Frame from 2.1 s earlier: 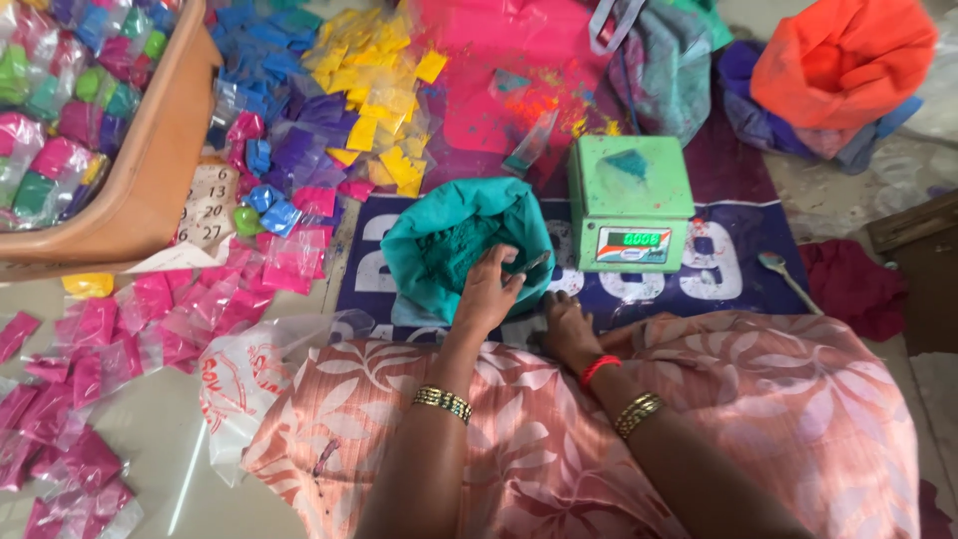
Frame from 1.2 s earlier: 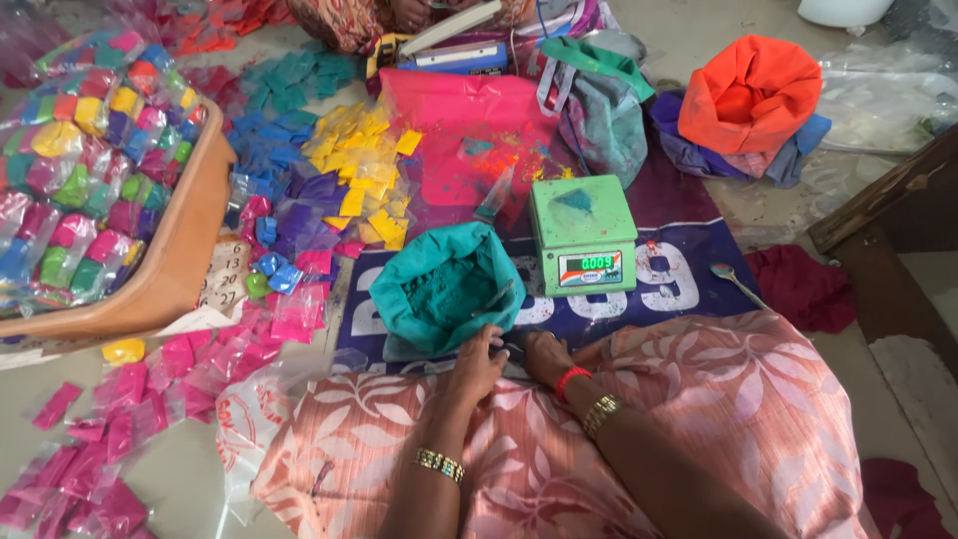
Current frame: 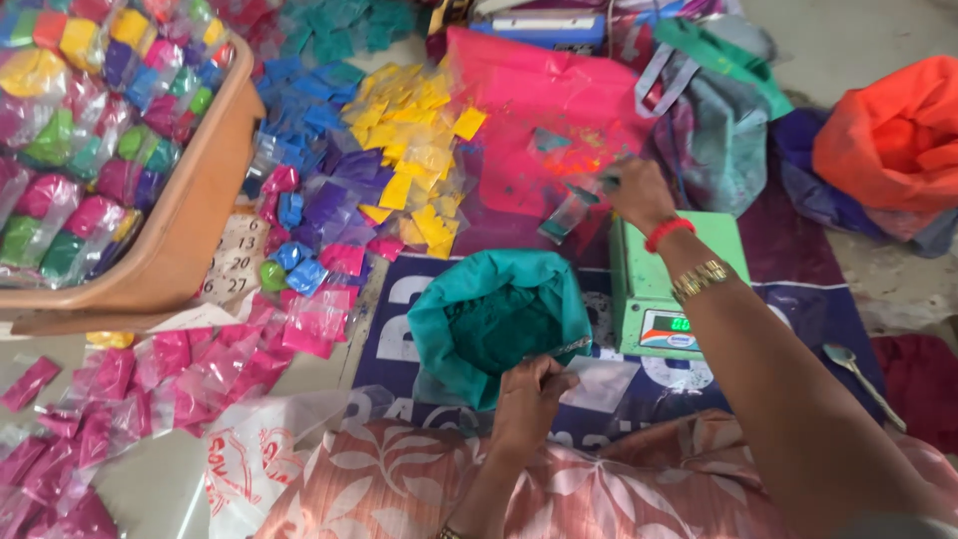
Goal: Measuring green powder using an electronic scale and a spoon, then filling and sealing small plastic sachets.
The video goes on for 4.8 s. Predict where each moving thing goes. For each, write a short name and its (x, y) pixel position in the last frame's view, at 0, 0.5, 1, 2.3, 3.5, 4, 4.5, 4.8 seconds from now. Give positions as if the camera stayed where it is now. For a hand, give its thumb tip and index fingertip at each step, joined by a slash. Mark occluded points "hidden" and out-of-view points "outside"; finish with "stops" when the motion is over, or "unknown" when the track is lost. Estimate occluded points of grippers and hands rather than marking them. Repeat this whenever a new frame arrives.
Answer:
small sachet filled with green powder: (590, 186) (518, 142) (518, 142) hidden hidden hidden hidden hidden
empty clear plastic sachet: (597, 383) (560, 349) (561, 358) (580, 391) (703, 505) (727, 512) (725, 496) (710, 491)
left hand: (573, 378)/(561, 380) (552, 361)/(544, 367) (549, 371)/(544, 375) (565, 397)/(564, 400) (686, 496)/(670, 500) (705, 521)/(689, 504) (696, 507)/(684, 504) (679, 492)/(665, 495)
right hand: (606, 185)/(601, 180) (577, 233)/(567, 234) (650, 391)/(645, 386) (663, 415)/(670, 411) (742, 516)/(735, 478) (771, 528)/(773, 500) (778, 521)/(787, 489) (742, 517)/(751, 460)

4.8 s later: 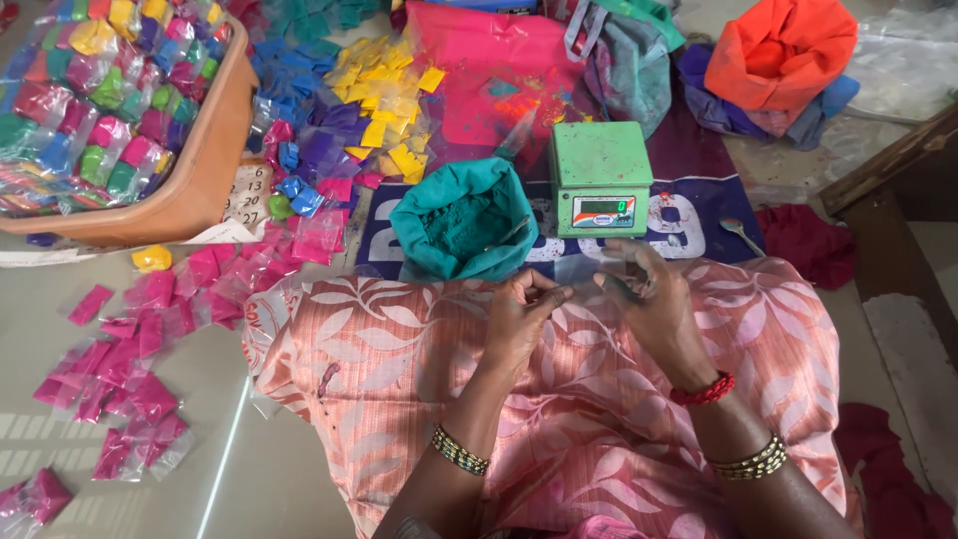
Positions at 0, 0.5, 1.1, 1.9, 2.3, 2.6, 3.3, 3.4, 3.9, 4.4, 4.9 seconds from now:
empty clear plastic sachet: (584, 279) (574, 265) (571, 268) (569, 273) (573, 269) (568, 269) (562, 274) (564, 269) (564, 266) (555, 258) (565, 275)
left hand: (568, 290)/(560, 295) (559, 274)/(549, 259) (558, 277)/(555, 281) (552, 280)/(554, 277) (558, 286)/(558, 284) (550, 279)/(551, 281) (561, 282)/(550, 289) (563, 286)/(548, 295) (560, 286)/(552, 290) (540, 270)/(529, 281) (545, 273)/(547, 274)
right hand: (598, 281)/(605, 246) (595, 268)/(591, 254) (598, 278)/(596, 266) (588, 287)/(582, 273) (594, 277)/(600, 261) (592, 276)/(589, 259) (580, 283)/(590, 268) (581, 278)/(590, 263) (581, 281)/(581, 267) (591, 278)/(589, 262) (580, 294)/(578, 278)

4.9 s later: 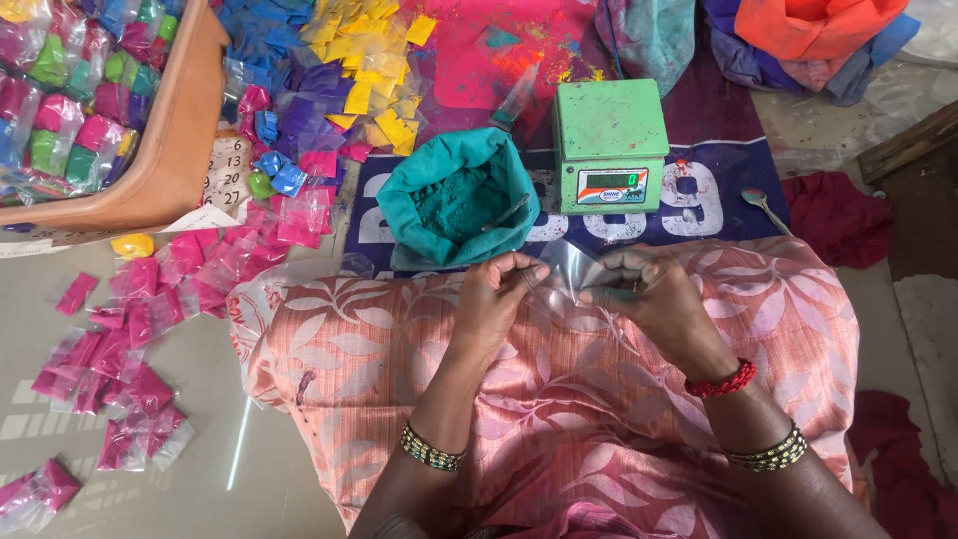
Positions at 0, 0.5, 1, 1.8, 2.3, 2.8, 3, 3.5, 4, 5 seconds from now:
empty clear plastic sachet: (569, 273) (572, 284) (570, 264) (586, 272) (590, 266) (591, 269) (586, 268) (588, 272) (594, 266) (599, 274)
left hand: (547, 271)/(549, 270) (555, 273)/(553, 267) (574, 269)/(550, 257) (570, 286)/(566, 293) (574, 283)/(575, 282) (577, 284)/(574, 293) (576, 282)/(572, 291) (566, 277)/(565, 270) (576, 283)/(575, 280) (584, 279)/(584, 273)
right hand: (586, 297)/(584, 276) (593, 298)/(590, 281) (585, 290)/(581, 271) (616, 271)/(610, 257) (625, 257)/(622, 249) (627, 264)/(624, 249) (626, 266)/(623, 252) (617, 277)/(609, 252) (625, 276)/(632, 258) (622, 283)/(617, 258)

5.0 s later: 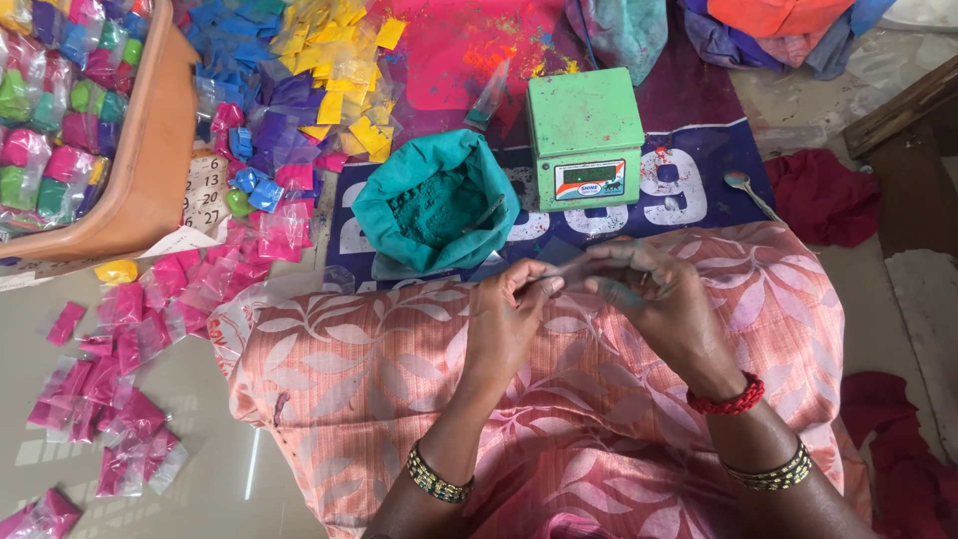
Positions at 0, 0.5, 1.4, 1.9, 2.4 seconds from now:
empty clear plastic sachet: (573, 275) (558, 286) (549, 291) (545, 280) (548, 294)
left hand: (559, 282)/(559, 276) (552, 290)/(547, 269) (526, 279)/(532, 282) (556, 291)/(534, 258) (537, 309)/(538, 286)
right hand: (597, 284)/(590, 258) (578, 293)/(581, 276) (580, 303)/(578, 281) (561, 291)/(565, 272) (565, 304)/(564, 295)

